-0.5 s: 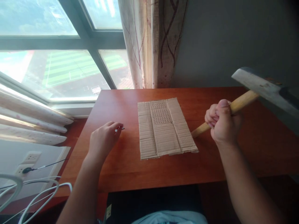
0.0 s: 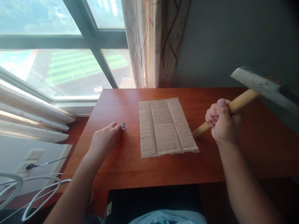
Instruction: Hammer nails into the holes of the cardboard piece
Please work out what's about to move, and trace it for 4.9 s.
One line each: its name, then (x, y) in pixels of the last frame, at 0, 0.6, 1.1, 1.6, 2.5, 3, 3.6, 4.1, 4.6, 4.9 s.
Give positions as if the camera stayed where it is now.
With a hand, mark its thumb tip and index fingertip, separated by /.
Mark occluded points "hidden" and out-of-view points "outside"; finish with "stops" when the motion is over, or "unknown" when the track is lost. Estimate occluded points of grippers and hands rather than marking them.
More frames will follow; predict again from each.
hammer with wooden handle: (242, 101) (244, 102) (245, 103) (241, 102) (242, 102) (240, 101) (207, 111) (202, 115) (193, 115) (191, 116)
steel nail: (122, 129) (123, 129) (137, 123) (159, 114) (169, 117) (172, 119) stops
left hand: (121, 130)/(119, 132) (124, 129)/(123, 129) (122, 131)/(121, 132) (160, 118)/(157, 116) (167, 119)/(168, 119) (167, 121)/(170, 121) (168, 121)/(169, 121) (168, 121)/(170, 121) (168, 121)/(169, 122) (168, 121)/(168, 123)
right hand: (220, 100)/(222, 118) (223, 101)/(222, 118) (222, 102)/(223, 120) (221, 102)/(220, 119) (221, 101)/(221, 118) (223, 100)/(219, 118) (201, 118)/(208, 126) (197, 119)/(208, 130) (192, 122)/(211, 132) (191, 123)/(209, 132)

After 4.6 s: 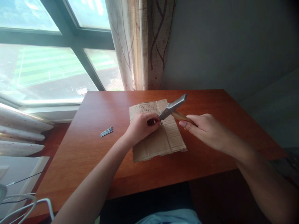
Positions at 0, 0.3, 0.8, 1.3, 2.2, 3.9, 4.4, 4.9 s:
hammer with wooden handle: (180, 117) (178, 117) (179, 118) (178, 117) (184, 114) (174, 123) (217, 99) (220, 100)
left hand: (158, 123)/(159, 125) (158, 123)/(158, 125) (158, 123)/(158, 125) (151, 132)/(157, 128) stops
right hand: (180, 123)/(197, 132) (179, 124)/(195, 132) (177, 124)/(193, 133) (178, 123)/(194, 131) (181, 120)/(200, 129) (174, 127)/(189, 136) (202, 102)/(208, 117) (207, 99)/(207, 115)

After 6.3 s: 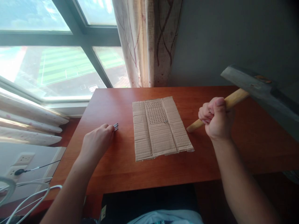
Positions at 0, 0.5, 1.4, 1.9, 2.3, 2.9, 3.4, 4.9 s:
hammer with wooden handle: (235, 98) (234, 98) (237, 98) (237, 98) (238, 98) (238, 98) (221, 102) (182, 115)
steel nail: (115, 129) (137, 122) (160, 119) (161, 119) (162, 119) (162, 119) (163, 120) (164, 121)
left hand: (114, 131)/(112, 134) (136, 125)/(134, 123) (158, 121)/(159, 121) (158, 121)/(160, 122) (159, 121)/(160, 122) stops
right hand: (220, 98)/(216, 116) (219, 98)/(215, 116) (221, 98)/(217, 115) (223, 99)/(217, 115) (221, 98)/(217, 115) (225, 99)/(218, 115) (207, 103)/(210, 119) (183, 122)/(199, 131)

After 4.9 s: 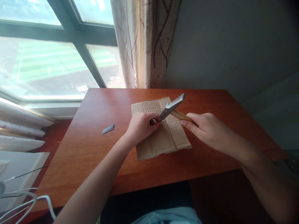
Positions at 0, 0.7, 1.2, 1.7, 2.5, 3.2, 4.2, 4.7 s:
hammer with wooden handle: (180, 116) (184, 114) (179, 119) (181, 118) (216, 101) (198, 105) (177, 122) (221, 98)
left hand: (157, 123)/(159, 124) (157, 123)/(159, 123) (158, 123)/(159, 124) (158, 123)/(158, 120) (157, 124)/(157, 121) (156, 125)/(158, 123) (157, 124)/(160, 118) (157, 125)/(160, 122)
right hand: (181, 122)/(196, 130) (182, 121)/(198, 129) (181, 125)/(194, 132) (181, 124)/(194, 132) (203, 102)/(208, 116) (191, 109)/(196, 116) (179, 126)/(191, 133) (209, 97)/(208, 112)

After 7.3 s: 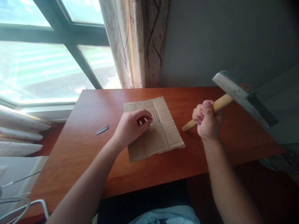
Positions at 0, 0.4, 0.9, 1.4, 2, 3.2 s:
hammer with wooden handle: (222, 103) (224, 103) (225, 104) (211, 105) (180, 112) (169, 117)
right hand: (206, 101)/(207, 116) (207, 101)/(207, 118) (209, 102)/(208, 118) (196, 104)/(200, 119) (176, 119)/(193, 126) (171, 123)/(185, 130)

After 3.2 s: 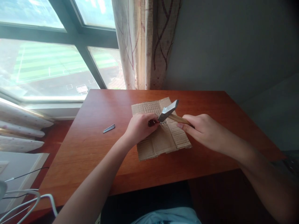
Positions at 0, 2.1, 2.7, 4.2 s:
hammer with wooden handle: (177, 118) (180, 122) (210, 102) (231, 100)
left hand: (156, 124)/(157, 125) (156, 125)/(160, 118) (156, 125)/(160, 119) (108, 130)/(107, 130)
right hand: (179, 124)/(192, 131) (179, 127)/(190, 133) (201, 106)/(207, 118) (217, 99)/(216, 115)

